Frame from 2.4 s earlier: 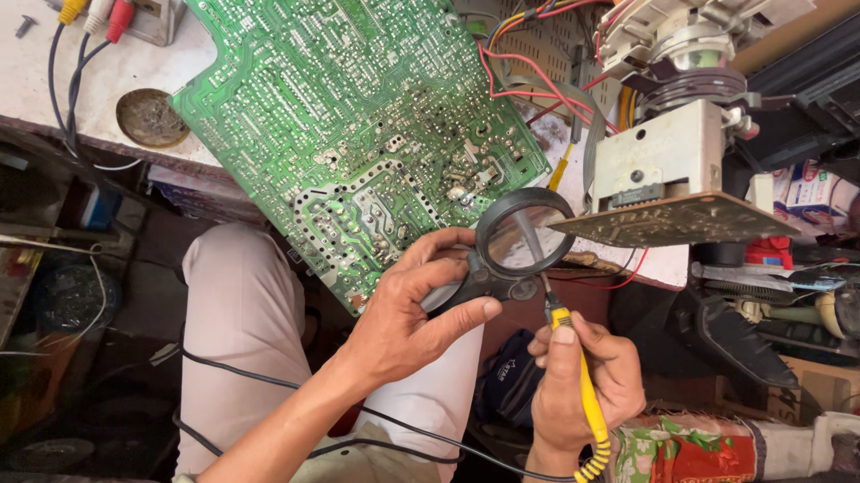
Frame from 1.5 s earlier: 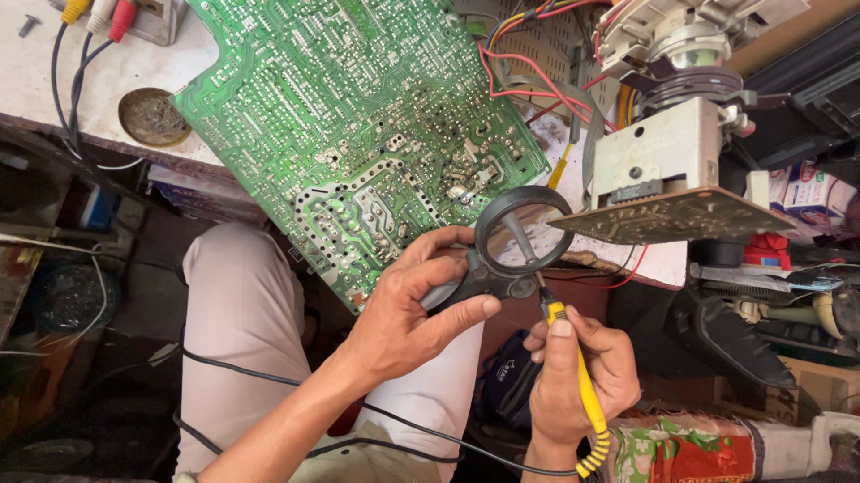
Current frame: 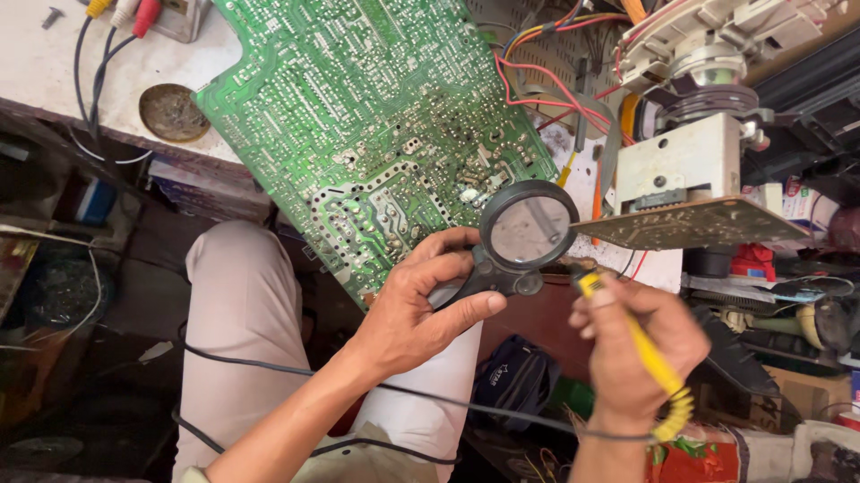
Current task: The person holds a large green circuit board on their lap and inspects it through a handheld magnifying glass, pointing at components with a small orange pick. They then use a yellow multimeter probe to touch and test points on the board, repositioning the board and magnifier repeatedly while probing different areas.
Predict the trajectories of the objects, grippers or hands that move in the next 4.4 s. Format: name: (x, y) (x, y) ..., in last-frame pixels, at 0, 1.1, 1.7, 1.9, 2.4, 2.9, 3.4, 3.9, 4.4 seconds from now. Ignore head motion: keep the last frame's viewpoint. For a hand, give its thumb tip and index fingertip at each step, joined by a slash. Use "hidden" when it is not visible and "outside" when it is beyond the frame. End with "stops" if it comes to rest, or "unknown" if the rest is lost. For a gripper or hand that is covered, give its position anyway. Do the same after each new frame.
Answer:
black magnifying glass: (515, 246) (515, 245) (515, 244) (513, 243) (508, 236) (490, 238) (478, 237) stops
yellow corded soldering iron (probe): (625, 319) (715, 254) (717, 256) (717, 254) (709, 261) (598, 321) (581, 325) (574, 319) (585, 325)
left hand: (497, 309)/(489, 281) (494, 304)/(491, 276) (493, 302)/(491, 277) (492, 302)/(488, 279) (489, 297)/(479, 279) (474, 298)/(456, 281) (466, 298)/(457, 281) (465, 299)/(465, 277) (467, 294)/(466, 273)
right hand: (604, 293)/(606, 288) (648, 234)/(658, 223) (657, 240)/(658, 225) (650, 236)/(656, 221) (668, 241)/(674, 241) (610, 313)/(599, 308) (589, 315)/(583, 311) (582, 312)/(577, 302) (590, 313)/(588, 309)

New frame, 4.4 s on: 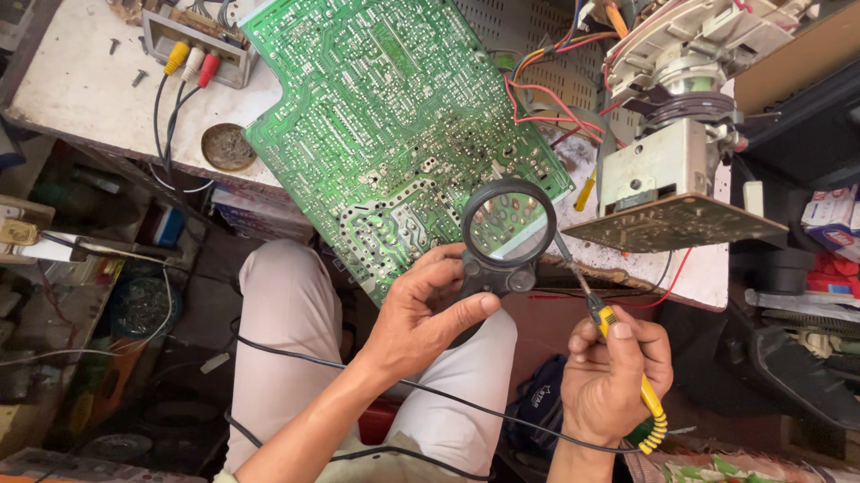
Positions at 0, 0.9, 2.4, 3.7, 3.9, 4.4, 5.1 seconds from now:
black magnifying glass: (501, 243) (498, 239) (494, 230) (495, 232) (491, 227) (492, 226) (497, 232)
yellow corded soldering iron (probe): (618, 338) (651, 340) (576, 286) (626, 303) (620, 271) (659, 333) (582, 304)
small yellow screwdriver: (587, 189) (587, 189) (513, 216) (607, 245) (602, 225) (596, 241) (596, 241)
left hand: (490, 305)/(490, 284) (484, 303)/(482, 283) (485, 294)/(475, 272) (484, 296)/(474, 278) (479, 289)/(477, 272) (480, 289)/(471, 274) (485, 296)/(476, 274)
right hand: (623, 326)/(620, 322) (667, 340)/(658, 324) (530, 255)/(581, 263) (609, 260)/(639, 282) (605, 242)/(631, 251) (681, 353)/(673, 317) (586, 289)/(580, 282)

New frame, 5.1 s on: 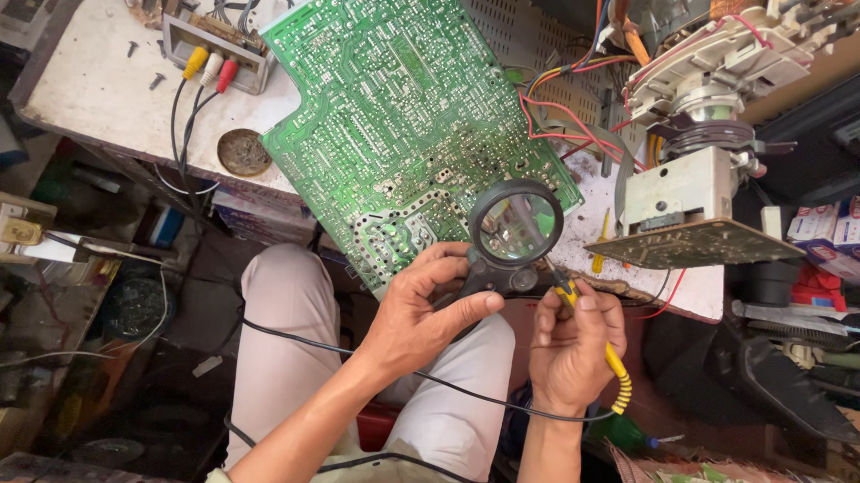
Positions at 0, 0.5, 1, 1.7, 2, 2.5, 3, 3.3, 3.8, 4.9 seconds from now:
yellow corded soldering iron (probe): (585, 314) (574, 314) (569, 315) (570, 316) (573, 317) (554, 326) (569, 317) (569, 317) (568, 317) (569, 310)
left hand: (494, 306)/(484, 283) (493, 306)/(483, 283) (495, 305)/(483, 282) (494, 305)/(485, 282) (493, 305)/(485, 282) (495, 306)/(489, 281) (492, 305)/(486, 282) (491, 303)/(479, 286) (490, 303)/(467, 290) (487, 300)/(470, 287)
right hand: (589, 300)/(583, 292) (580, 299)/(573, 292) (577, 301)/(570, 295) (579, 300)/(572, 296) (581, 302)/(576, 300) (551, 310)/(556, 302) (577, 303)/(570, 299) (579, 303)/(574, 301) (579, 302)/(574, 302) (574, 296)/(569, 290)

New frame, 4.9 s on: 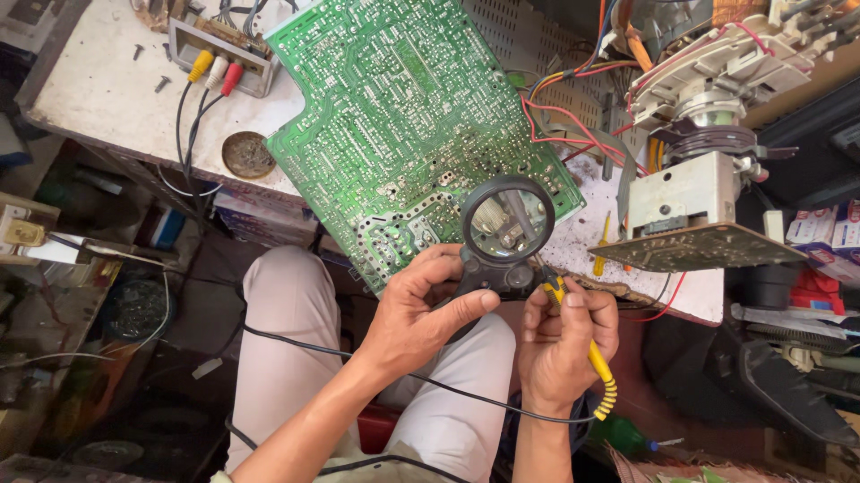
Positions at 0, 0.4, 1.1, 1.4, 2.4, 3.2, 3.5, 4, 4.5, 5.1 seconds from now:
yellow corded soldering iron (probe): (571, 313) (569, 313) (633, 296) (628, 294) (566, 278) (556, 278) (566, 285) (564, 282) (554, 276) (566, 275)
small yellow screwdriver: (601, 256) (601, 256) hidden hidden (510, 226) (502, 225) (509, 226) (507, 225) (500, 223) (517, 218)
right hand: (576, 298)/(571, 292) (572, 298)/(566, 292) (618, 266)/(634, 266) (614, 252)/(630, 267) (517, 249)/(567, 258) (514, 256)/(556, 255) (513, 258)/(564, 264) (509, 257)/(563, 265) (511, 255)/(553, 252) (527, 245)/(569, 254)

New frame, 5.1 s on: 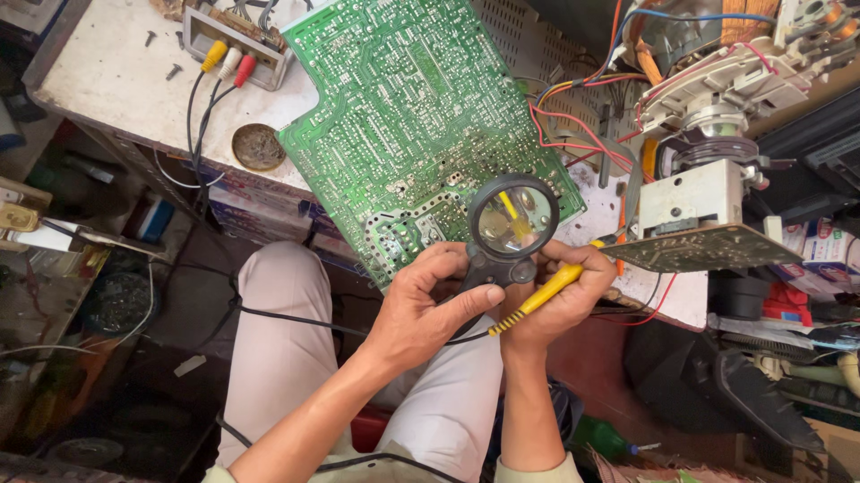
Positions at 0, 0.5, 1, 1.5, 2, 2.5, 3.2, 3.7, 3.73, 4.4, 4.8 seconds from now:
yellow corded soldering iron (probe): (563, 278) (567, 279) (564, 277) (562, 277) (604, 328) (632, 307) (579, 325) (570, 307) stops
small yellow screwdriver: (516, 221) (522, 220) (519, 221) (518, 222) (581, 248) (601, 262) stops
left hand: (494, 298)/(487, 281) (493, 298)/(486, 281) (494, 297)/(485, 285) (492, 297)/(484, 283) (492, 298)/(483, 284) (497, 292)/(485, 280) (487, 292)/(469, 282) (492, 294)/(472, 281) (492, 294)/(472, 281) (494, 296)/(465, 287) (493, 295)/(465, 286)
right hand: (526, 247)/(566, 258) (529, 250)/(569, 260) (525, 248)/(567, 257) (516, 247)/(562, 255) (575, 274)/(616, 302) (629, 269)/(642, 281) (592, 315)/(582, 302) (579, 290)/(569, 279) stops

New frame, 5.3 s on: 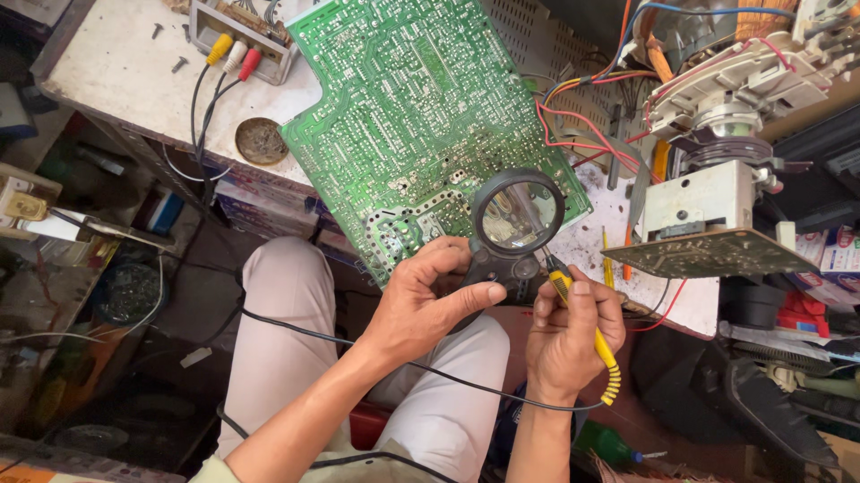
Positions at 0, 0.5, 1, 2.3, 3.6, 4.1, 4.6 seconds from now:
yellow corded soldering iron (probe): (576, 305) (580, 307) (592, 301) (586, 297) (585, 297) (590, 299) (606, 319)
left hand: (495, 296)/(469, 286) (496, 297)/(475, 286) (497, 298)/(482, 283) (502, 298)/(485, 287) stops
right hand: (585, 287)/(576, 276) (587, 290)/(578, 280) (580, 283)/(585, 265) (571, 278)/(580, 255) (570, 278)/(577, 255) (578, 280)/(585, 260) (606, 299)/(602, 286)

